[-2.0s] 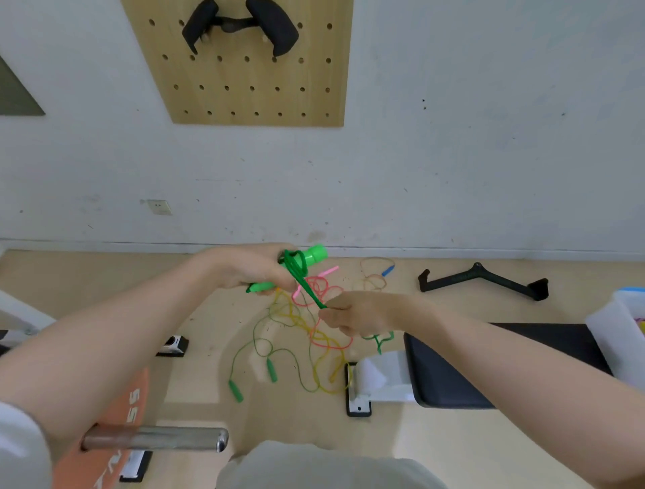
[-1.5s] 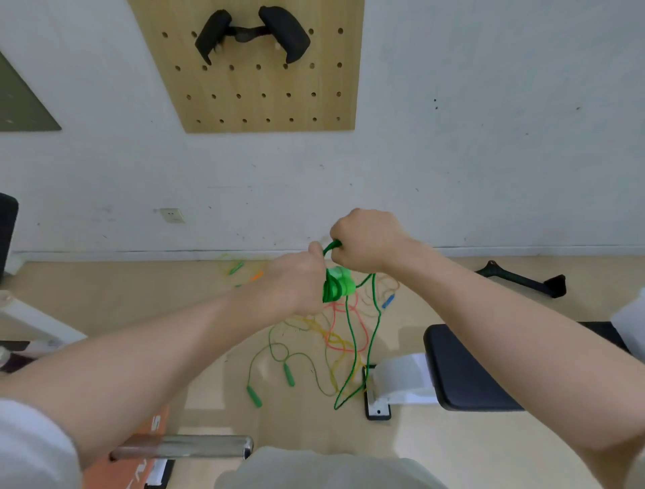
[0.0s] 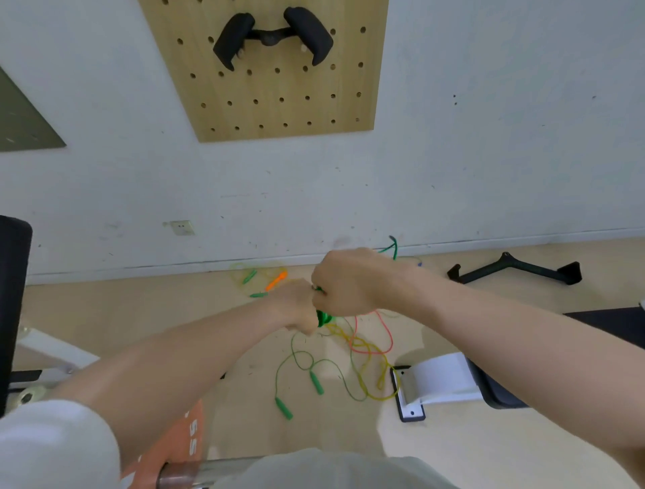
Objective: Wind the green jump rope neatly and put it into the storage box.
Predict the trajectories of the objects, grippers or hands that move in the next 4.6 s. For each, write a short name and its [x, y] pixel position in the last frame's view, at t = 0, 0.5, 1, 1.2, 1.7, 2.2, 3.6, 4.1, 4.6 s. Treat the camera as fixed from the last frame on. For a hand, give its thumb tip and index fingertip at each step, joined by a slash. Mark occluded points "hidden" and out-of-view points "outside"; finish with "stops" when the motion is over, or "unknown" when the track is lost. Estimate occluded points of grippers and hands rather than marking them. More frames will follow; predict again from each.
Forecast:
dark green jump rope with bright green handles: [322, 316] [310, 299] [314, 317] [281, 283] [320, 337] [301, 339] [310, 280] [300, 285] [323, 290]
left hand: [306, 323]/[305, 322] [284, 328]/[307, 318] [297, 339]/[293, 319] [295, 306]/[288, 302] [291, 369]/[329, 322] [271, 350]/[302, 309] [326, 309]/[325, 285] [299, 293]/[295, 286] [322, 318]/[334, 252]
right hand: [317, 287]/[333, 292] [306, 325]/[312, 344] [293, 276]/[312, 276] [290, 288]/[302, 298] [332, 346]/[339, 360] [293, 366]/[299, 336] [306, 310]/[337, 290] [342, 313]/[348, 308] [345, 289]/[344, 307]

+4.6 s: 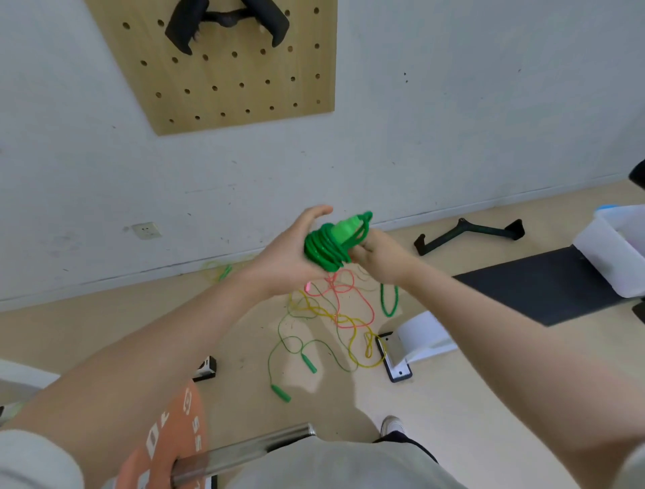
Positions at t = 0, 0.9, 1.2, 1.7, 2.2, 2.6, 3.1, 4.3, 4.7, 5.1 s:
dark green jump rope with bright green handles: [328, 247] [327, 277] [322, 258] [318, 265] [324, 269] [333, 272] [341, 263] [319, 265] [307, 265] [310, 250]
left hand: [332, 270]/[334, 210] [335, 288]/[341, 262] [333, 281]/[340, 229] [335, 296]/[337, 269] [338, 299]/[342, 288] [343, 308]/[350, 284] [349, 292]/[351, 258] [336, 293]/[335, 265] [326, 296]/[326, 274] [316, 274]/[306, 243]
right hand: [345, 245]/[348, 260] [334, 233]/[356, 247] [340, 243]/[353, 261] [346, 243]/[347, 242] [355, 241]/[359, 241] [363, 235]/[361, 241] [373, 233]/[366, 248] [345, 249]/[353, 229] [338, 249]/[321, 233] [329, 241]/[329, 237]

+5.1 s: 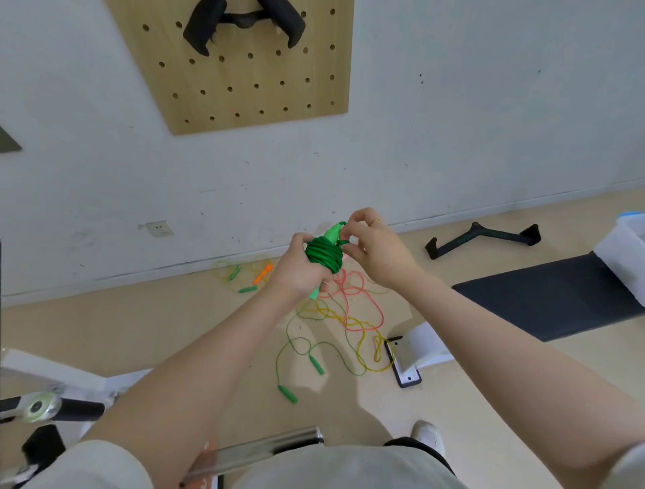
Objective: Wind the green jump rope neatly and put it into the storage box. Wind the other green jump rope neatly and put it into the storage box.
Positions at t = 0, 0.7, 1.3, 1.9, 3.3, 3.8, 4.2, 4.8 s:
dark green jump rope with bright green handles: [324, 253] [429, 221] [492, 214] [572, 185] outside hidden hidden hidden
left hand: [329, 278]/[319, 245] [413, 248]/[422, 233] [480, 242]/[474, 220] [542, 219]/[517, 184] [597, 237]/[589, 232] [451, 289]/[443, 281] [323, 318]/[320, 311] [281, 296]/[276, 294]
right hand: [343, 244]/[343, 239] [436, 228]/[433, 236] [495, 213]/[487, 215] [542, 197]/[536, 194] [632, 237]/[617, 236] [489, 250]/[486, 256] [379, 283]/[378, 289] [317, 281]/[317, 278]

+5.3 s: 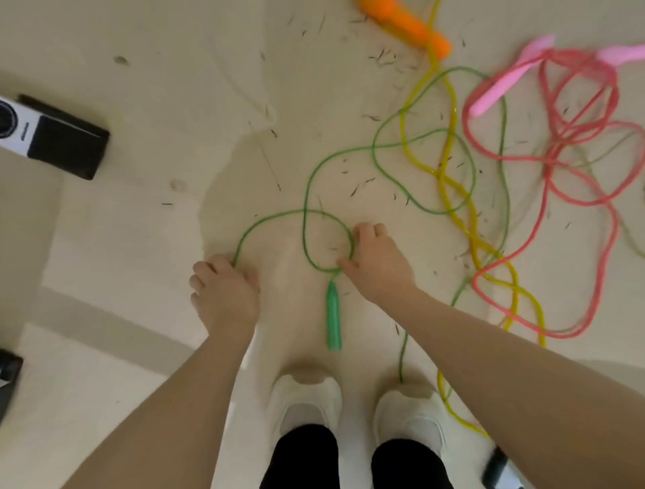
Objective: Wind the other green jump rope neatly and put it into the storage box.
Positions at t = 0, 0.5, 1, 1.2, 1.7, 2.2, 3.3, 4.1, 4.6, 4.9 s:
thin green jump rope with green handles: [328, 237] [346, 237] [346, 226] [349, 236] hidden hidden hidden hidden hidden hidden
left hand: [247, 272]/[218, 269] [291, 229]/[297, 242] [293, 228]/[312, 235] [290, 230]/[307, 238] unknown
right hand: [341, 256]/[354, 238] [373, 285]/[375, 286] [374, 272]/[360, 248] [389, 279]/[395, 285] unknown

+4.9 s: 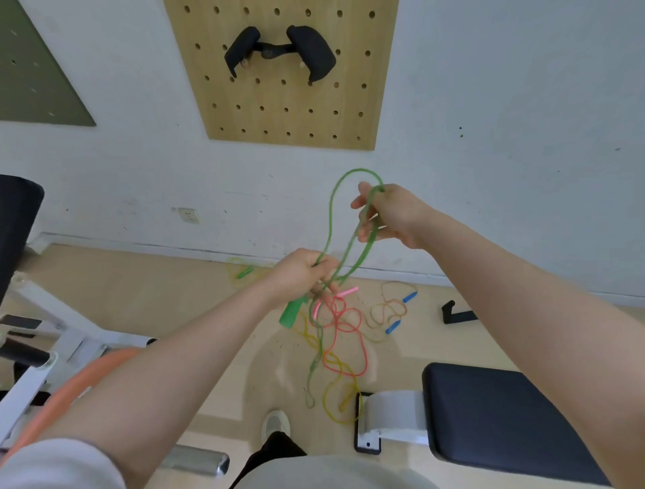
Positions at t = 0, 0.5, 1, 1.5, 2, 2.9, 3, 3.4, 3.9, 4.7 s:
thin green jump rope with green handles: [331, 264] [328, 249] [300, 259] [307, 263] [306, 275] [302, 272] [303, 274] [292, 281] [300, 278] [261, 252]
left hand: [333, 263]/[337, 275] [336, 203]/[350, 233] [305, 221]/[309, 232] [297, 209]/[313, 212] [311, 231]/[324, 245] [313, 236]/[313, 258] [315, 242]/[315, 261] [330, 280]/[327, 266] [319, 248]/[318, 256] [260, 238]/[258, 237]
right hand: [358, 184]/[352, 208] [332, 222]/[342, 239] [364, 227]/[361, 230] [305, 216]/[294, 230] [334, 202]/[333, 212] [397, 179]/[389, 187] [404, 191]/[395, 195] [327, 253]/[307, 244] [328, 259]/[331, 267] [265, 281]/[277, 275]

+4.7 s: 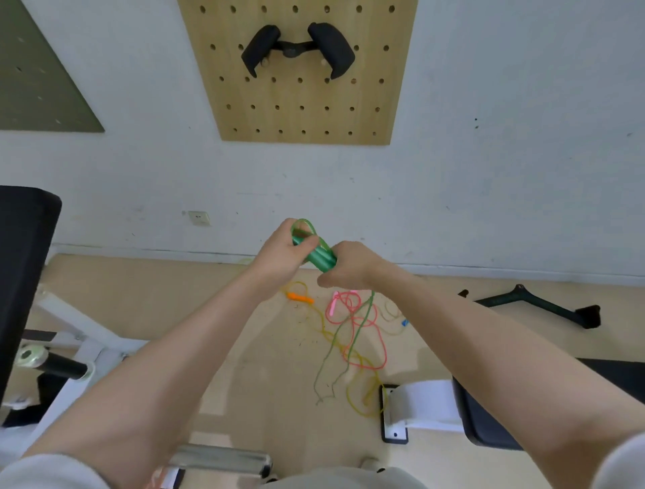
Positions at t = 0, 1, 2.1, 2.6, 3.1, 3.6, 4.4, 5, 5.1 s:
thin green jump rope with green handles: [317, 253] [242, 291] [230, 276] [230, 258] [242, 291] [246, 265] [241, 283] [240, 278] [242, 297]
left hand: [316, 239]/[314, 238] [236, 295]/[228, 285] [222, 280]/[217, 279] [209, 264]/[214, 247] [228, 283]/[247, 247] [222, 272]/[232, 234] [236, 297]/[258, 248] [223, 280]/[237, 280] [229, 291]/[244, 289]
right hand: [323, 281]/[337, 275] [256, 271]/[250, 280] [226, 248]/[236, 250] [232, 280]/[221, 295] [230, 264]/[237, 271] [240, 289]/[243, 305] [249, 271]/[238, 274] [243, 298]/[251, 311] [245, 290]/[248, 297]

